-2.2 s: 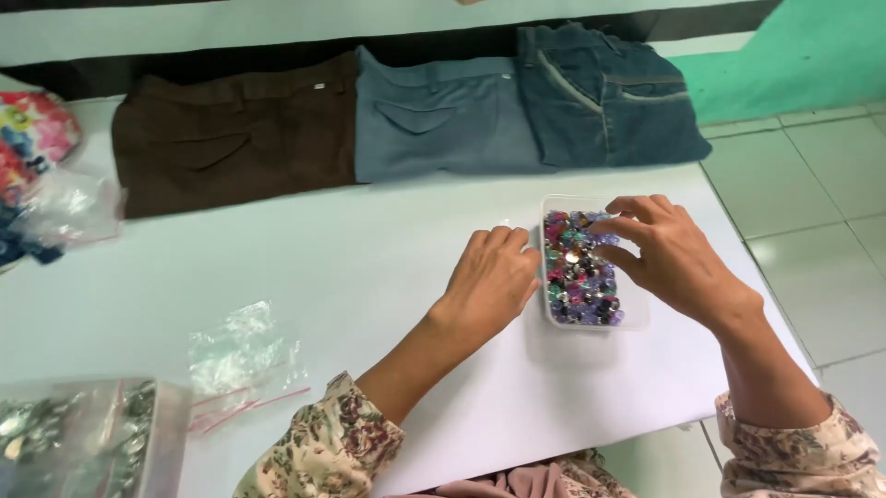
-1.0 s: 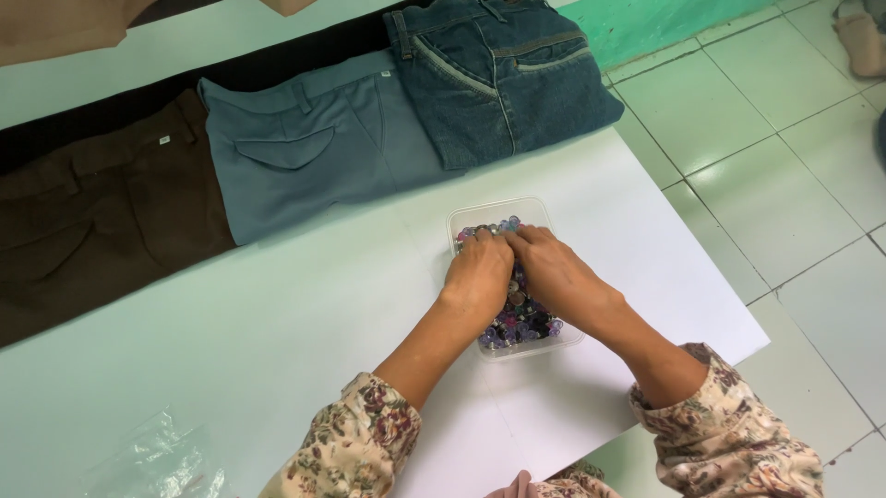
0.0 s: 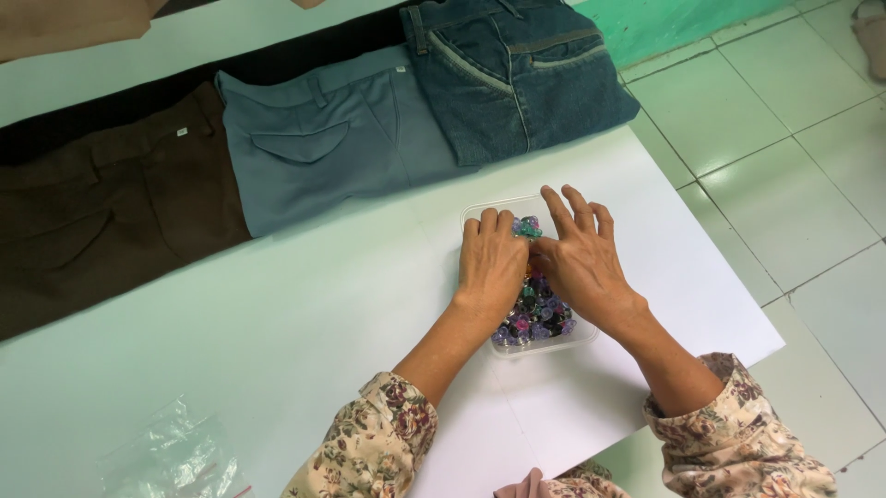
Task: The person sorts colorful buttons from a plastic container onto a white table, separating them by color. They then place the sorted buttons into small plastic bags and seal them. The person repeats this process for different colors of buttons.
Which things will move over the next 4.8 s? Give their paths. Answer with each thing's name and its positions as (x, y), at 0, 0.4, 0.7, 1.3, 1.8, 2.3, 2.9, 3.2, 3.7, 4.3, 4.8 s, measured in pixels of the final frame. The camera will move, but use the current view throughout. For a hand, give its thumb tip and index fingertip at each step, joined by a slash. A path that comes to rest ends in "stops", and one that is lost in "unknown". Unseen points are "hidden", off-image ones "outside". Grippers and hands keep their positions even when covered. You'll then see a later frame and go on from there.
translucent purple button: hidden hidden hidden (357, 321) (347, 336) (336, 351) stops
translucent purple button: hidden hidden hidden (379, 312) (364, 330) (350, 346) stops
translucent purple button: hidden hidden hidden hidden hidden hidden hidden hidden (378, 364) (348, 382) (348, 384)
translucent purple button: hidden hidden hidden hidden hidden hidden hidden hidden (393, 360) (360, 376) (361, 375)
left hand: (513, 251)/(512, 253) (510, 264)/(510, 265) (493, 263)/(488, 255) (359, 327)/(352, 324) (344, 344)/(335, 334) (515, 287)/(513, 283) (537, 260)/(534, 260) (521, 271)/(519, 265) (379, 369)/(374, 359) (344, 391)/(340, 379) (383, 355)/(375, 346)
right hand: (538, 262)/(534, 251) (538, 272)/(536, 267) (518, 267)/(513, 253) (393, 311)/(389, 302) (374, 339)/(364, 329) (571, 279)/(564, 269) (559, 282)/(556, 272) (554, 280)/(544, 267) (402, 363)/(396, 352) (372, 378)/(366, 367) (403, 353)/(398, 339)

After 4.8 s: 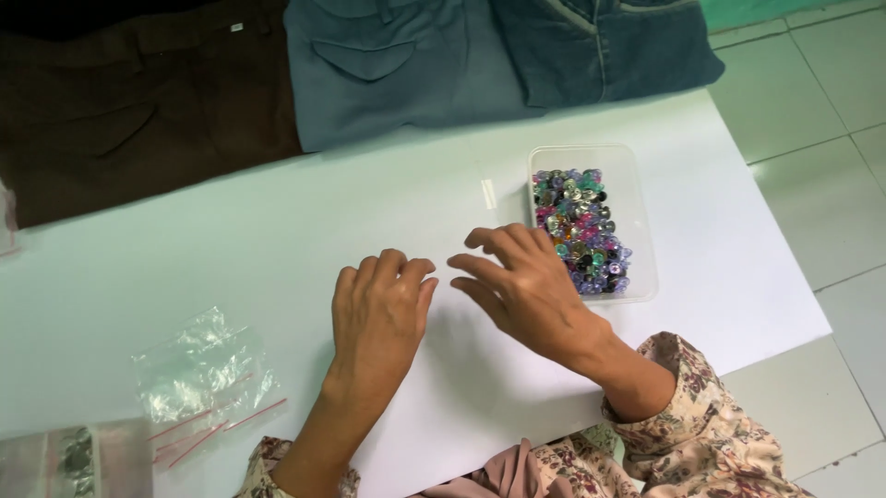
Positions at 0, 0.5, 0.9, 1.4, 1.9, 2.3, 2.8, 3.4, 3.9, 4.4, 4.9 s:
translucent purple button: hidden hidden hidden hidden hidden (463, 319) (417, 334) stops
left hand: (433, 280)/(425, 271) (584, 241)/(580, 229) (575, 239)/(574, 236) (581, 235)/(583, 236) (561, 252)/(562, 242) (394, 355)/(390, 344) (406, 350)/(395, 339) (485, 315)/(482, 299) (563, 246)/(565, 245) (555, 250)/(559, 243) (435, 347)/(421, 334)
right hand: (457, 279)/(455, 264) (607, 239)/(602, 228) (598, 237)/(594, 228) (615, 212)/(615, 206) (606, 224)/(605, 215) (468, 318)/(469, 309) (425, 332)/(422, 328) (541, 297)/(541, 279) (615, 229)/(618, 219) (604, 237)/(607, 225) (472, 324)/(481, 309)

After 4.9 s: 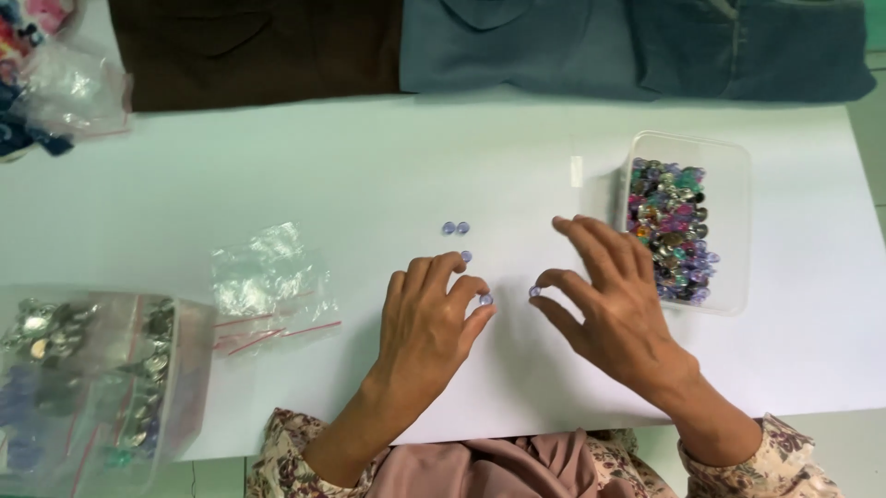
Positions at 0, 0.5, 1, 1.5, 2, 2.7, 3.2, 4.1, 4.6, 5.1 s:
small clear zip bag: hidden hidden hidden hidden hidden hidden hidden (310, 298) (409, 199) (426, 197)
translucent purple button: (486, 299) (455, 322) stops
translucent purple button: (534, 292) (469, 318) stops
translucent purple button: hidden hidden hidden hidden (516, 210) (454, 193) (452, 193) stops
translucent purple button: hidden hidden hidden hidden (589, 220) (462, 193) stops
left hand: (489, 307)/(480, 291) (463, 335)/(454, 308) (618, 300)/(621, 283) (619, 279)/(633, 277) (518, 221)/(515, 199) (450, 201)/(448, 188) (357, 241)/(348, 222) (324, 317)/(312, 283) (407, 205)/(398, 205) (440, 207)/(424, 206)
right hand: (533, 292)/(548, 279) (474, 325)/(477, 304) (684, 274)/(691, 260) (692, 277)/(689, 266) (588, 220)/(598, 211) (471, 198)/(467, 187) (382, 233)/(374, 221) (346, 296)/(350, 288) (455, 203)/(443, 192) (423, 216)/(427, 210)

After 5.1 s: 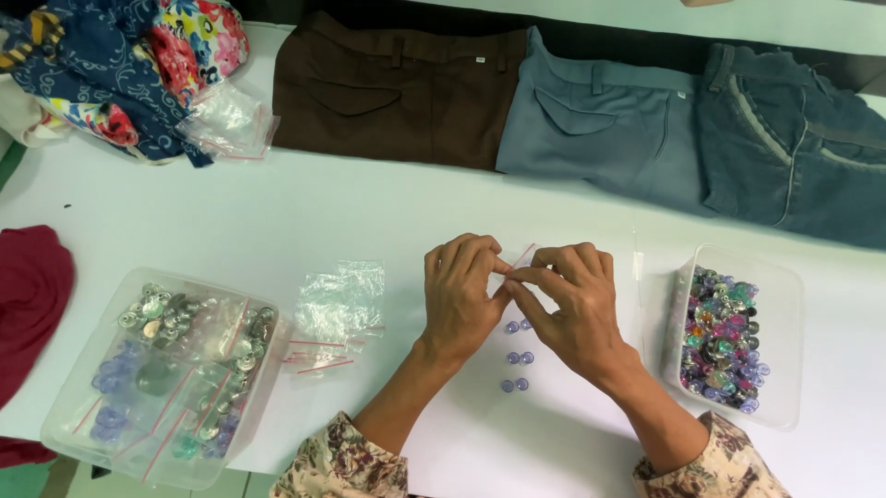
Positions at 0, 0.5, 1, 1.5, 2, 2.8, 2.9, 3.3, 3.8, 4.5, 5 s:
small clear zip bag: (512, 266) (491, 285) (478, 272) (485, 277) (488, 284) (490, 279) (490, 278) (495, 284) (494, 285) (491, 286) (499, 292)
translucent purple button: (515, 294) (515, 294) (515, 294) (515, 294) hidden hidden hidden (530, 276) hidden hidden hidden
translucent purple button: (526, 297) (526, 297) (526, 297) (526, 297) (526, 297) (536, 284) (537, 282) (543, 275) hidden hidden hidden
translucent purple button: (518, 265) (518, 265) (518, 265) (522, 265) (509, 275) (478, 276) (479, 275) (480, 280) hidden hidden hidden
translucent purple button: (527, 266) (527, 266) (525, 268) (521, 271) (517, 275) (479, 283) (479, 282) (479, 287) hidden hidden hidden
left hand: (518, 276)/(507, 272) (519, 313)/(509, 262) (502, 297)/(494, 247) (506, 305)/(500, 252) (517, 312)/(507, 257) (513, 309)/(507, 251) (515, 313)/(509, 253) (514, 317)/(513, 264) (513, 319)/(510, 266) (509, 316)/(504, 257) (516, 324)/(516, 273)
right hand: (510, 281)/(515, 278) (503, 296)/(507, 297) (530, 263)/(526, 252) (527, 271)/(524, 261) (511, 282)/(505, 263) (529, 305)/(530, 293) (530, 304)/(532, 295) (532, 283)/(534, 270) (533, 304)/(533, 286) (525, 324)/(519, 316) (528, 293)/(517, 277)

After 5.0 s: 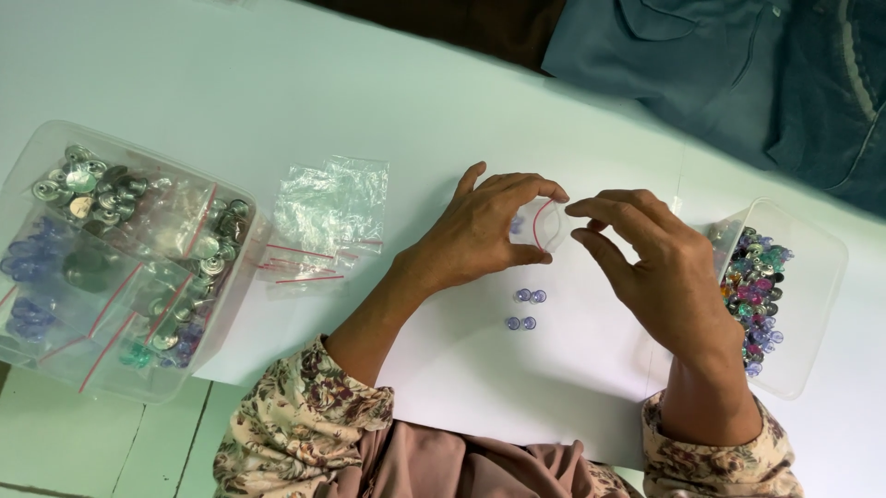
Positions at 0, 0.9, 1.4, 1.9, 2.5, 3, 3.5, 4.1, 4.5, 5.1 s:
small clear zip bag: (536, 224) (524, 214) (538, 230) (521, 198) (545, 241) (521, 189) (547, 183) (544, 178) (552, 182) (545, 179)
translucent purple button: (522, 295) (543, 288) hidden hidden hidden hidden hidden hidden hidden hidden
translucent purple button: (512, 322) (512, 322) (512, 322) (516, 326) (579, 253) hidden hidden hidden hidden hidden
translucent purple button: (529, 322) (529, 322) (529, 322) (552, 297) (591, 253) hidden hidden hidden hidden hidden
left hand: (548, 264)/(562, 205) (536, 246)/(544, 190) (544, 266)/(558, 211) (536, 233)/(542, 176) (550, 282)/(573, 217) (526, 223)/(545, 164) (544, 227)/(548, 160) (535, 226)/(541, 179) (549, 224)/(542, 196) (540, 196)/(530, 199)
right hand: (581, 231)/(573, 210) (545, 299)/(530, 279) (586, 249)/(578, 237) (526, 322)/(517, 327) (585, 265)/(580, 240) (572, 193)/(573, 157) (560, 191)/(556, 191) (558, 198)/(555, 195) (551, 206)/(550, 203) (548, 205)/(543, 206)

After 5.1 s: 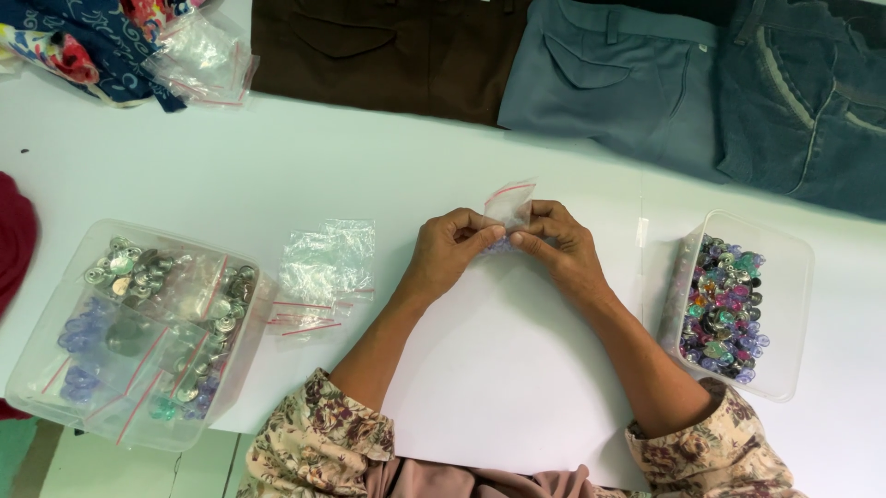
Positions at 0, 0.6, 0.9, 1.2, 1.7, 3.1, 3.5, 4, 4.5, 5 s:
small clear zip bag: (507, 214) (521, 209) (518, 214) (517, 214) (517, 225) (514, 229) (510, 228) (513, 233) (512, 235) (324, 305)
left hand: (504, 230)/(497, 234) (513, 237)/(506, 229) (506, 240)/(502, 234) (506, 238)/(504, 234) (505, 240)/(501, 235) (505, 234)/(502, 231) (502, 229)/(497, 232) (508, 231)/(502, 211) (506, 230)/(504, 224) (308, 301)/(311, 290)
right hand: (513, 237)/(510, 238) (510, 238)/(512, 242) (514, 236)/(516, 240) (510, 242)/(511, 236) (501, 245)/(504, 235) (503, 246)/(510, 244) (501, 246)/(504, 245) (513, 242)/(518, 247) (521, 229)/(519, 224) (353, 283)/(347, 276)

